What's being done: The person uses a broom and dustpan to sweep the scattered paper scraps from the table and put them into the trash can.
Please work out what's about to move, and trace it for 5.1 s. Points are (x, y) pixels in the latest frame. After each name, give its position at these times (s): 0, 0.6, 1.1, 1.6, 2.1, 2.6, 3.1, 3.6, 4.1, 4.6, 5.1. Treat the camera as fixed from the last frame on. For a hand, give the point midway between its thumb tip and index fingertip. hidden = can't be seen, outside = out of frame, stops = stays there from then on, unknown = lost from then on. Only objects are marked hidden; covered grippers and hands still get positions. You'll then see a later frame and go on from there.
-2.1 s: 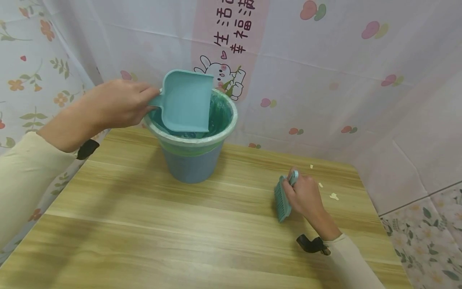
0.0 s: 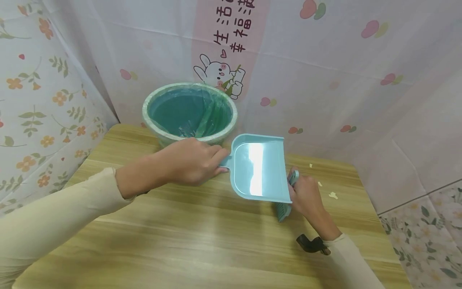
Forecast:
light blue dustpan: (257, 167) (253, 188) (245, 191) stops
light blue hand brush: (285, 206) (285, 196) (284, 197) (283, 197) (283, 197) (284, 197) (313, 183) (322, 161) (310, 166) (297, 180) (312, 182)
yellow paper scraps: (326, 189) (326, 189) (326, 189) (326, 189) (326, 189) (326, 189) (326, 189) (326, 189) (326, 189) (291, 182) (292, 190)
left hand: (225, 166) (226, 184) (224, 188) (227, 191) stops
right hand: (291, 181) (293, 183) (293, 183) (292, 183) (291, 183) (293, 184) (321, 173) (324, 161) (313, 168) (307, 187) (320, 186)

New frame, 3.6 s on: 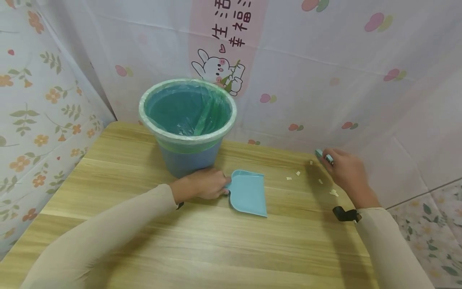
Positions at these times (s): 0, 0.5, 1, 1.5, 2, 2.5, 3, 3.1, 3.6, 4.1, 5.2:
light blue hand brush: (323, 159) (310, 163) (298, 178) (314, 180) (342, 183) (321, 181) (299, 180) (296, 182) (315, 185) (308, 190) (286, 178)
yellow paper scraps: (313, 178) (313, 178) (292, 180) (292, 188) (292, 188) (292, 188) (294, 189) (292, 190) (294, 195) (295, 195) (285, 191)
right hand: (325, 158) (314, 166) (308, 185) (321, 184) (344, 179) (323, 177) (300, 180) (298, 184) (314, 180) (312, 180) (290, 181)

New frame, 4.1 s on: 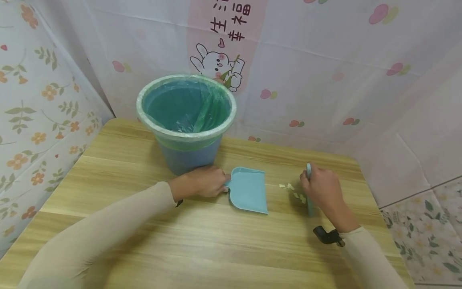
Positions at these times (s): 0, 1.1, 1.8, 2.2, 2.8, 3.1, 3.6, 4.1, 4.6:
light blue hand brush: (309, 187) (286, 175) (299, 186) (302, 190) (286, 187) (278, 188) (268, 186) (261, 183) (253, 181)
yellow paper scraps: (295, 193) (286, 188) (284, 193) (284, 193) (278, 192) (272, 193) (264, 192) (256, 190) (243, 189)
right hand: (313, 177) (291, 178) (301, 182) (304, 180) (287, 180) (280, 178) (271, 174) (266, 172) (258, 169)

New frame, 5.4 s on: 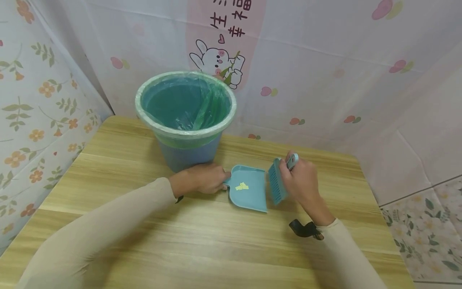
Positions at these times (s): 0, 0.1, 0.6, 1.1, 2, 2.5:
light blue dustpan: (246, 188) (246, 188) (246, 188) (247, 188) (262, 187) (269, 165)
light blue hand brush: (278, 180) (281, 181) (283, 185) (283, 185) (292, 174) (284, 197)
yellow paper scraps: (242, 186) (242, 186) (242, 186) (243, 187) (256, 186) (261, 164)
left hand: (228, 186) (228, 186) (228, 186) (228, 186) (233, 184) (234, 161)

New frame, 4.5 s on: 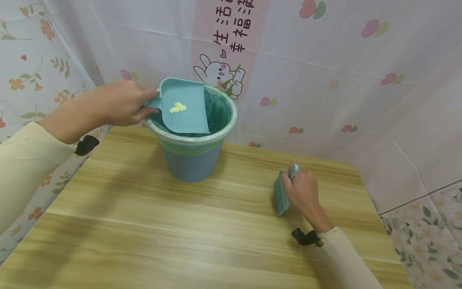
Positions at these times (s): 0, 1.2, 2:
light blue dustpan: (183, 106) (185, 102) (203, 111)
left hand: (156, 108) (155, 107) (169, 116)

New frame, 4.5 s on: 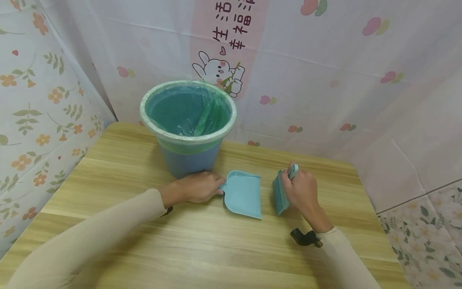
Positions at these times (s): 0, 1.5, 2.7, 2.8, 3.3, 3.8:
light blue hand brush: (281, 190) (275, 188) (245, 192) (245, 192) (243, 196) (242, 198)
right hand: (293, 177) (281, 184) (248, 204) (247, 206) (244, 211) (243, 218)

